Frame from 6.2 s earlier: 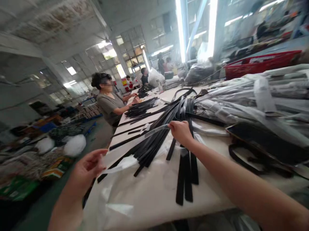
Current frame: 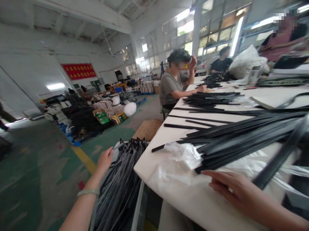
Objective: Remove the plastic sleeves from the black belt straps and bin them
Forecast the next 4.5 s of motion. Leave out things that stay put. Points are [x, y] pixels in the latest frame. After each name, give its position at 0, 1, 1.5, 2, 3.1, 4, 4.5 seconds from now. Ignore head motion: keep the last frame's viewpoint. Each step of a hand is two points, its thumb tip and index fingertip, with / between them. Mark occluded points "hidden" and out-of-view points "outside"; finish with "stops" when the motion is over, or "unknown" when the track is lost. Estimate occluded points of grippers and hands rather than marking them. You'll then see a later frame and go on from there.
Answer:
black belt strap: [282, 151] [282, 151] [282, 151] [282, 151] [284, 144] [273, 131] [285, 138]
clear plastic sleeve: hidden [225, 171] [225, 143] [222, 149] [210, 155] [210, 154] [206, 155]
left hand: [113, 150]/[113, 148] [239, 152]/[226, 148] [226, 144]/[221, 138] [229, 141]/[218, 130] [228, 143]/[220, 144] [224, 143]/[222, 146] [228, 148]/[228, 147]
right hand: [211, 183]/[201, 175] [229, 163]/[226, 141] [243, 140]/[244, 150] [219, 158]/[225, 166] [269, 179]/[256, 161] [255, 142]/[253, 146] [243, 147]/[246, 151]

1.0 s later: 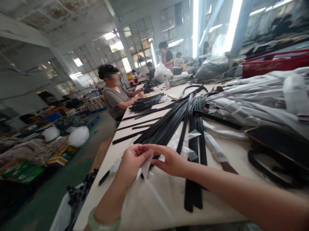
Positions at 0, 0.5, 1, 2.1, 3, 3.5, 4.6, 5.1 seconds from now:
black belt strap: [184, 127] [184, 127] [184, 127] [183, 125] [174, 120] [179, 122] [176, 123] [180, 108]
clear plastic sleeve: [149, 172] [153, 143] [151, 149] [144, 160] [146, 159] [144, 161] [152, 156] [157, 125]
left hand: [152, 150]/[149, 150] [154, 143]/[153, 138] [152, 140]/[146, 134] [153, 142]/[150, 145] [153, 143]/[152, 146] [156, 145]/[157, 144] [154, 144]/[155, 132] [149, 141]/[150, 140]
right hand: [152, 162]/[145, 145] [159, 135]/[162, 143] [152, 158]/[156, 163] [182, 154]/[175, 144] [166, 134]/[167, 136] [162, 140]/[166, 141] [159, 149]/[158, 147] [185, 110]/[185, 113]

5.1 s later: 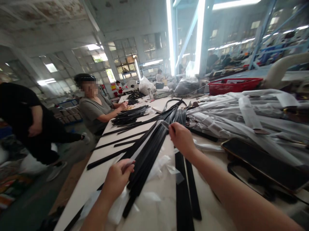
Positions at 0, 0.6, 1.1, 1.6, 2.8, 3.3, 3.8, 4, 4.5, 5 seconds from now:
black belt strap: [165, 124] [154, 150] [151, 151] [156, 145] [161, 146] [156, 149] [151, 167] [151, 172] [142, 180] [142, 185]
clear plastic sleeve: [142, 144] [140, 173] [129, 208] [136, 213] [136, 224] [132, 226] outside outside outside outside
left hand: [133, 166]/[134, 163] [80, 165]/[83, 163] [138, 167]/[137, 175] [148, 179]/[150, 186] [149, 183]/[151, 192] [151, 187]/[148, 187] [152, 189]/[148, 186] [151, 187]/[147, 187] [142, 181]/[150, 196] [145, 184]/[149, 197]
right hand: [170, 128]/[170, 130] [151, 152]/[151, 151] [150, 152]/[151, 155] [150, 147]/[152, 151] [157, 137]/[160, 145] [144, 160]/[158, 167] [141, 169]/[148, 177] [147, 153]/[151, 162] [145, 160]/[147, 165] [142, 163]/[146, 169]

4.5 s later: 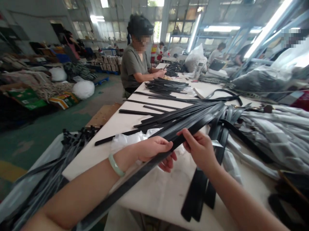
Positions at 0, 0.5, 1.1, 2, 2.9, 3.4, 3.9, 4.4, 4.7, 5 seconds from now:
black belt strap: [174, 144] [172, 147] [169, 147] [173, 152] [168, 151] [166, 148] [161, 156] [165, 155] [161, 157] [156, 137]
clear plastic sleeve: [126, 187] [134, 185] [134, 186] [153, 175] [150, 169] [151, 164] [150, 168] [156, 165] [151, 169] [150, 146]
left hand: [178, 144]/[176, 159] [178, 148]/[174, 159] [177, 148]/[172, 159] [173, 160]/[171, 166] [175, 143]/[172, 157] [178, 141]/[173, 155] [191, 131]/[184, 141] [200, 130]/[191, 139] [203, 132]/[192, 141] [192, 107]/[187, 113]
right hand: [186, 129]/[182, 135] [182, 130]/[178, 138] [184, 130]/[184, 135] [198, 121]/[200, 130] [182, 132]/[175, 137] [192, 125]/[183, 130] [194, 128]/[195, 136] [202, 123]/[200, 129] [198, 123]/[197, 131] [214, 123]/[200, 118]

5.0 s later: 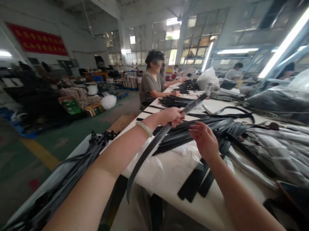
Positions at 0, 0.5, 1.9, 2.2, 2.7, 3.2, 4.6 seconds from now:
black belt strap: [162, 133] [142, 114] [92, 153] hidden hidden hidden hidden
clear plastic sleeve: [157, 139] [141, 121] [91, 154] hidden hidden hidden hidden
clear plastic sleeve: hidden hidden hidden [138, 134] hidden hidden [166, 139]
bunch of translucent plastic sleeves: [142, 139] [143, 141] [150, 141] [149, 141] [150, 142] [155, 140] [164, 134]
left hand: [187, 116]/[183, 119] [151, 74]/[149, 81] [107, 131]/[103, 123] [128, 135]/[134, 136] unknown
right hand: [201, 128]/[195, 125] [128, 160]/[119, 150] [155, 139]/[155, 142] [153, 137]/[153, 140] [156, 145]/[153, 133] [163, 143]/[160, 132] [195, 138]/[197, 143]

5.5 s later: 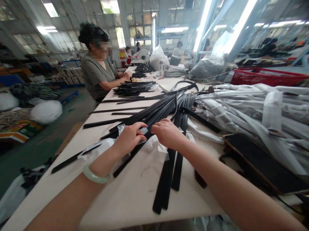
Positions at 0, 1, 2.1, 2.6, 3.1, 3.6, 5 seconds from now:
black belt strap: [173, 116] [167, 121] [162, 120] [162, 117] [157, 124] [151, 125] [112, 168]
clear plastic sleeve: [133, 142] [123, 147] [134, 140] [132, 137] [134, 139] [133, 140] [108, 170]
left hand: [144, 138]/[147, 128] [145, 135]/[136, 146] [152, 124]/[149, 129] [148, 124]/[145, 129] [150, 126]/[147, 131] [146, 129]/[144, 135] [122, 168]/[125, 169]
right hand: [155, 130]/[157, 134] [163, 121]/[165, 126] [164, 119]/[165, 122] [170, 115]/[170, 118] [162, 123]/[164, 125] [163, 125]/[167, 129] unknown

